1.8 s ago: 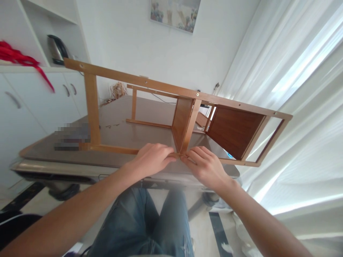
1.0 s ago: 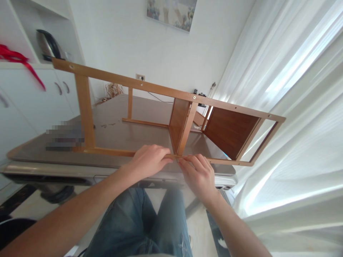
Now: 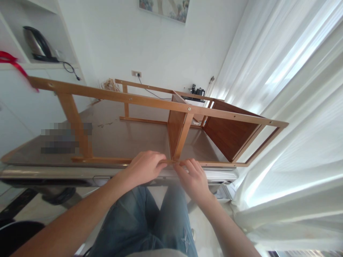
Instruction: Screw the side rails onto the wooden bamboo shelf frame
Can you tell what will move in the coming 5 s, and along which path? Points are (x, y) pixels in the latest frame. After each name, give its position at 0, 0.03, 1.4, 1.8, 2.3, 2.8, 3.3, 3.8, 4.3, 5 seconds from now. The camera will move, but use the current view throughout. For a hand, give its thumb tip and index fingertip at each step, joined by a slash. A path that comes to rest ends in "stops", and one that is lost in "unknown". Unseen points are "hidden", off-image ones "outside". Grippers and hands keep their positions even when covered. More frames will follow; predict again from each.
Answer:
bamboo shelf frame: (176, 130) (176, 130) (177, 118) (176, 116) (175, 116) (175, 115) (173, 115) (174, 115) (174, 115) (175, 123)
small metal hex key: (174, 165) (174, 165) (193, 132) (187, 122) stops
left hand: (165, 163)/(163, 166) (165, 164)/(163, 167) (184, 141)/(178, 130) (185, 141)/(180, 130) (184, 141)/(179, 131) (185, 141)/(180, 130) (185, 141)/(181, 128) (185, 140)/(181, 128) (185, 140)/(181, 129) (166, 164)/(162, 166)
right hand: (181, 168)/(176, 169) (181, 169)/(175, 170) (202, 141)/(194, 137) (197, 130)/(188, 128) (197, 126)/(188, 128) (196, 124)/(197, 133) (198, 119)/(193, 124) (191, 122)/(191, 125) (193, 123)/(190, 124) (196, 122)/(189, 126)

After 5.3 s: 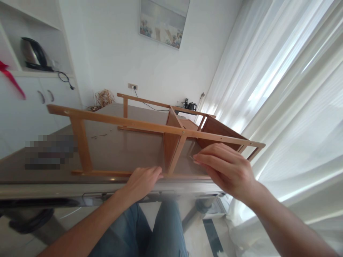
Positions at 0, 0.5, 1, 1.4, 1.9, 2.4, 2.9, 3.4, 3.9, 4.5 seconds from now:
bamboo shelf frame: (172, 138) (176, 133) (176, 130) (175, 130) (175, 131) (175, 131) (174, 138) (173, 137) (173, 137) (170, 132)
small metal hex key: (192, 157) (176, 169) (176, 165) (175, 164) (175, 165) (175, 165) (172, 174) (179, 163) (188, 147) (179, 138)
left hand: (161, 175)/(156, 178) (166, 167)/(162, 167) (168, 164)/(163, 165) (169, 163)/(162, 165) (168, 165)/(162, 166) (169, 164)/(163, 166) (165, 173)/(160, 175) (158, 178)/(156, 181) (165, 177)/(163, 163) (178, 157)/(172, 145)
right hand: (201, 162)/(193, 162) (183, 174)/(177, 173) (182, 169)/(176, 167) (182, 166)/(177, 167) (181, 166)/(177, 167) (180, 169)/(177, 167) (177, 179)/(172, 178) (178, 188)/(171, 189) (195, 155)/(189, 152) (188, 142)/(180, 141)

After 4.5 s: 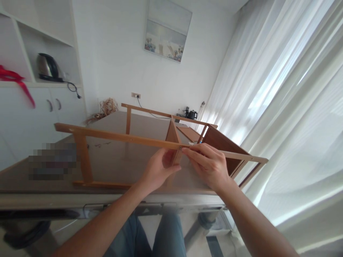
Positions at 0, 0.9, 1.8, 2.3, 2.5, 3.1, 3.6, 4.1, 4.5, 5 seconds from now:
bamboo shelf frame: (173, 143) (170, 140) (169, 141) (171, 144) (171, 144) (182, 149) (185, 141) (182, 141) (179, 142) (177, 143)
small metal hex key: (182, 148) (180, 147) (181, 149) (181, 147) (181, 147) (188, 197) (180, 180) (177, 177) stops
left hand: (180, 167)/(175, 154) (180, 165)/(175, 154) (180, 165)/(175, 155) (168, 186)/(167, 175) (155, 194)/(157, 190) (160, 184)/(158, 183) (169, 177)/(164, 174) (169, 177)/(163, 175) (169, 177)/(163, 174) (170, 179)/(164, 177)
right hand: (190, 153)/(183, 152) (191, 145)/(187, 151) (188, 149)/(186, 150) (188, 151)/(184, 151) (188, 150)/(183, 153) (193, 198)/(188, 197) (185, 185)/(180, 183) (183, 181)/(176, 180) (183, 178)/(177, 181) (181, 176)/(178, 179)

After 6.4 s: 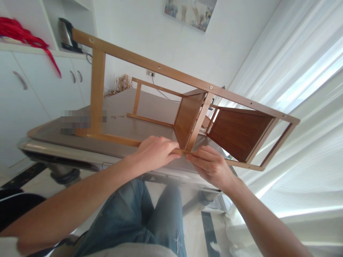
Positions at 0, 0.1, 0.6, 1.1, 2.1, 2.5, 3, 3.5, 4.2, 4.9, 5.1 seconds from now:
small metal hex key: (185, 154) (185, 154) (185, 155) (186, 154) (187, 155) (187, 156) (186, 156) (185, 154) (188, 158) (186, 162) (184, 164)
right hand: (192, 160)/(186, 161) (192, 160)/(186, 160) (192, 161)/(185, 160) (192, 158)/(186, 159) (191, 162)/(187, 159) (187, 165)/(185, 160) (192, 163)/(186, 161) (190, 160)/(185, 161) (191, 164)/(188, 158) (190, 166)/(186, 162) (188, 168)/(185, 164)

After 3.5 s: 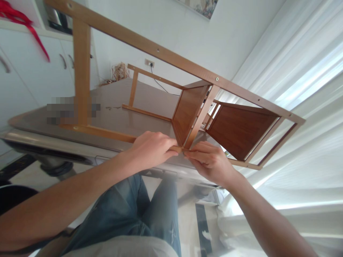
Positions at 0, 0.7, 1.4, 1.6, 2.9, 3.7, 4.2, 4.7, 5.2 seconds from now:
bamboo shelf frame: (189, 114) (190, 115) (191, 118) (191, 120) (194, 115) (188, 114) (187, 112) (185, 110) (184, 109)
small metal hex key: (183, 151) (186, 155) (185, 159) (183, 161) (198, 124) (199, 120) stops
left hand: (176, 151)/(170, 152) (178, 153)/(171, 152) (176, 155)/(171, 154) (175, 157)/(170, 156) (167, 159)/(165, 156) (182, 118)/(178, 115) (184, 117)/(180, 116) (185, 117)/(177, 118) (185, 117)/(176, 117)
right hand: (189, 157)/(184, 157) (189, 161)/(186, 155) (188, 163)/(185, 159) (186, 165)/(183, 161) (205, 135)/(200, 129) (210, 126)/(199, 126) (208, 124)/(200, 125) (206, 127)/(202, 130) (209, 121)/(207, 131)

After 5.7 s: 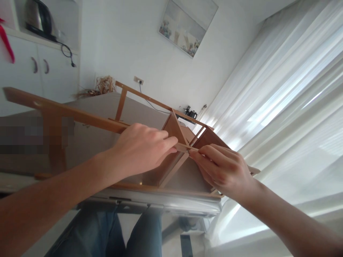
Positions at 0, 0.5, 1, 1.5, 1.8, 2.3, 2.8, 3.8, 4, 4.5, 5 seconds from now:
bamboo shelf frame: (173, 139) (172, 140) (172, 139) (172, 141) (173, 141) (173, 141) (174, 141) (168, 147) (169, 148) (179, 134) (179, 132)
small metal hex key: (189, 151) (189, 152) (189, 152) (189, 153) (189, 154) (189, 153) (188, 153) hidden hidden (173, 177) (172, 172)
left hand: (174, 148)/(166, 146) (175, 148)/(165, 147) (174, 147)/(164, 147) (174, 148)/(165, 147) (173, 148)/(165, 148) (173, 148)/(165, 147) (173, 148)/(165, 147) (145, 190)/(144, 187) (148, 188)/(143, 188) (159, 171)/(155, 167) (159, 167)/(155, 165)
right hand: (197, 155)/(194, 159) (197, 158)/(193, 157) (195, 158)/(193, 156) (195, 158)/(193, 155) (196, 159)/(194, 156) (195, 158)/(193, 156) (195, 159)/(192, 156) (181, 226)/(177, 226) (178, 218)/(174, 217) (177, 183)/(172, 180) (177, 178)/(172, 175)

